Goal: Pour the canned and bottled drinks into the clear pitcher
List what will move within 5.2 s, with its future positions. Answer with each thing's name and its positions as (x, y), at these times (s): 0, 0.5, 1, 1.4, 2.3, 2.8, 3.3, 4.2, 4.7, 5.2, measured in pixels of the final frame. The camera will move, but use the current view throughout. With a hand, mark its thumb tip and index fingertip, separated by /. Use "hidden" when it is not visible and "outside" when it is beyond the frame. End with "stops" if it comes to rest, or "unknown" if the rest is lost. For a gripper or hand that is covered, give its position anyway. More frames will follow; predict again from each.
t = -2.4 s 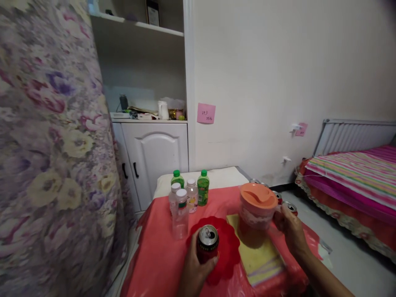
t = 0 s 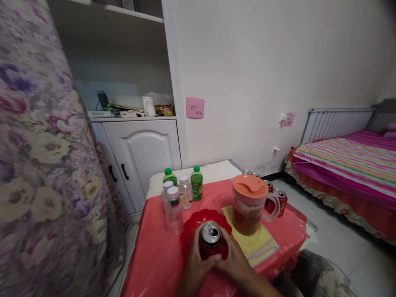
red drink can: (210, 240) (217, 241) (266, 246) (301, 218) (298, 212) (296, 215) stops
clear bottle with red and green label: (174, 213) (174, 213) (174, 213) (174, 213) (174, 213) (174, 213) (174, 213) (173, 213) (179, 215) (211, 229)
white bottle cap: (173, 191) (173, 191) (173, 191) (173, 191) (173, 191) (173, 191) (173, 191) (172, 193) (183, 198) (226, 220)
left hand: (220, 255)/(207, 225) (216, 253)/(203, 222) (198, 234)/(194, 226) (202, 232)/(196, 226) (189, 236)/(182, 230) (189, 248)/(184, 238) (193, 256)/(189, 242) (177, 223)/(166, 212) (182, 225)/(171, 212) (206, 242)/(196, 223)
right hand: (212, 260)/(211, 227) (215, 261)/(218, 225) (264, 262)/(264, 230) (294, 226)/(300, 211) (295, 221)/(302, 211) (278, 249)/(273, 243) (262, 256)/(256, 252) unknown

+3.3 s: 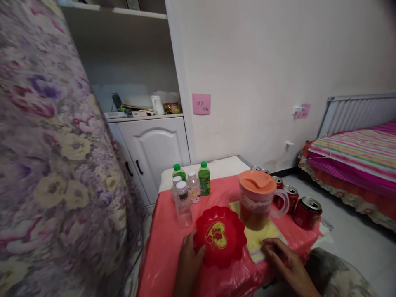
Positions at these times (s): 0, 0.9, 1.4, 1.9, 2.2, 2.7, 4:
clear bottle with red and green label: (183, 205) (182, 205) (187, 207) (216, 222) (222, 226) (229, 230) (231, 230)
white bottle cap: (181, 186) (180, 187) (190, 192) (231, 214) (242, 221) (249, 227) (249, 227)
left hand: (200, 245)/(197, 232) (186, 215)/(175, 204) (190, 217)/(180, 204) (212, 233)/(203, 216) (206, 234)/(205, 217) (212, 236)/(213, 220) (220, 238)/(216, 220)

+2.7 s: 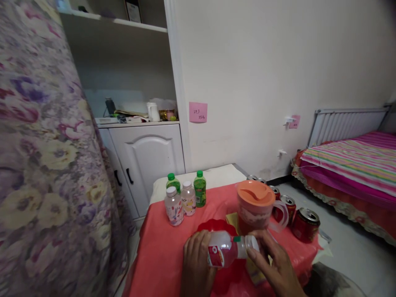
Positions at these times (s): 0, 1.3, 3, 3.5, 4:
clear bottle with red and green label: (229, 249) (231, 249) (210, 233) (207, 233) (205, 237)
white bottle cap: (252, 246) (253, 246) (288, 240) (286, 242) (285, 244)
left hand: (210, 256)/(211, 236) (218, 258)/(213, 236) (216, 240)/(204, 222) (214, 242)/(202, 226) (210, 247)/(199, 226)
right hand: (249, 249)/(247, 245) (253, 253)/(247, 235) (285, 242)/(285, 236) (286, 247)/(283, 237) (295, 246)/(290, 235)

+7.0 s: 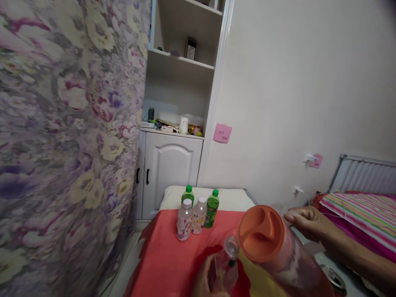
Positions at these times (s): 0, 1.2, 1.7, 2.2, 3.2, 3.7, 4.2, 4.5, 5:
clear pitcher with orange lid: (283, 254) (286, 255) (288, 254) (290, 252) (294, 251) stops
right hand: (283, 213)/(304, 230) (278, 213)/(300, 226) (279, 210)/(302, 222) (281, 207)/(302, 221) (284, 207)/(306, 218) stops

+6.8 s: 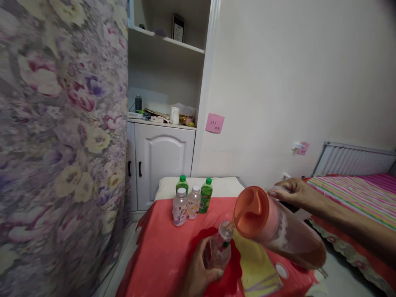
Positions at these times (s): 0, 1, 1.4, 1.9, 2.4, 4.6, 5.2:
clear pitcher with orange lid: (278, 227) (275, 228) (273, 231) (266, 230) (265, 224) (256, 233) (256, 233)
white bottle cap: (282, 270) (282, 270) (282, 270) (282, 270) (282, 270) (288, 275) (238, 232)
left hand: (217, 276)/(217, 241) (218, 276)/(217, 241) (218, 277)/(217, 240) (221, 273)/(218, 239) (221, 266)/(214, 238) (222, 263)/(213, 237) (225, 268)/(218, 238)
right hand: (267, 192)/(287, 199) (265, 194)/(284, 200) (264, 195)/(283, 203) (271, 197)/(289, 212) (288, 212)/(293, 230) (282, 280)/(280, 274) (237, 244)/(231, 223)

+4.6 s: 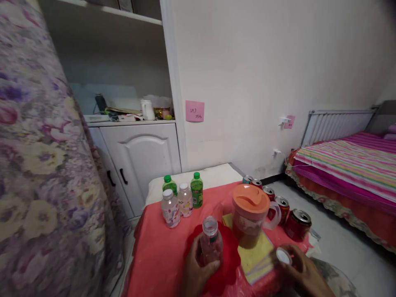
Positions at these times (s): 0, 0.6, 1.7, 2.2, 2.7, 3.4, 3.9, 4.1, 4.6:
white bottle cap: (283, 256) (224, 234) (213, 231) (213, 227) (211, 227) (209, 226) stops
left hand: (217, 262)/(207, 235) (219, 268)/(211, 236) (222, 274)/(214, 235) (218, 274)/(212, 236) (216, 274)/(211, 236) (218, 273)/(210, 235) (218, 274)/(211, 235) (220, 272)/(211, 235) (212, 266)/(204, 235)
right hand: (279, 258)/(277, 252) (229, 241)/(220, 221) (222, 229)/(217, 243) (221, 232)/(215, 232) (224, 227)/(206, 225) (216, 239)/(204, 220) (215, 237)/(208, 226) (214, 242)/(205, 227) (210, 239)/(207, 224)

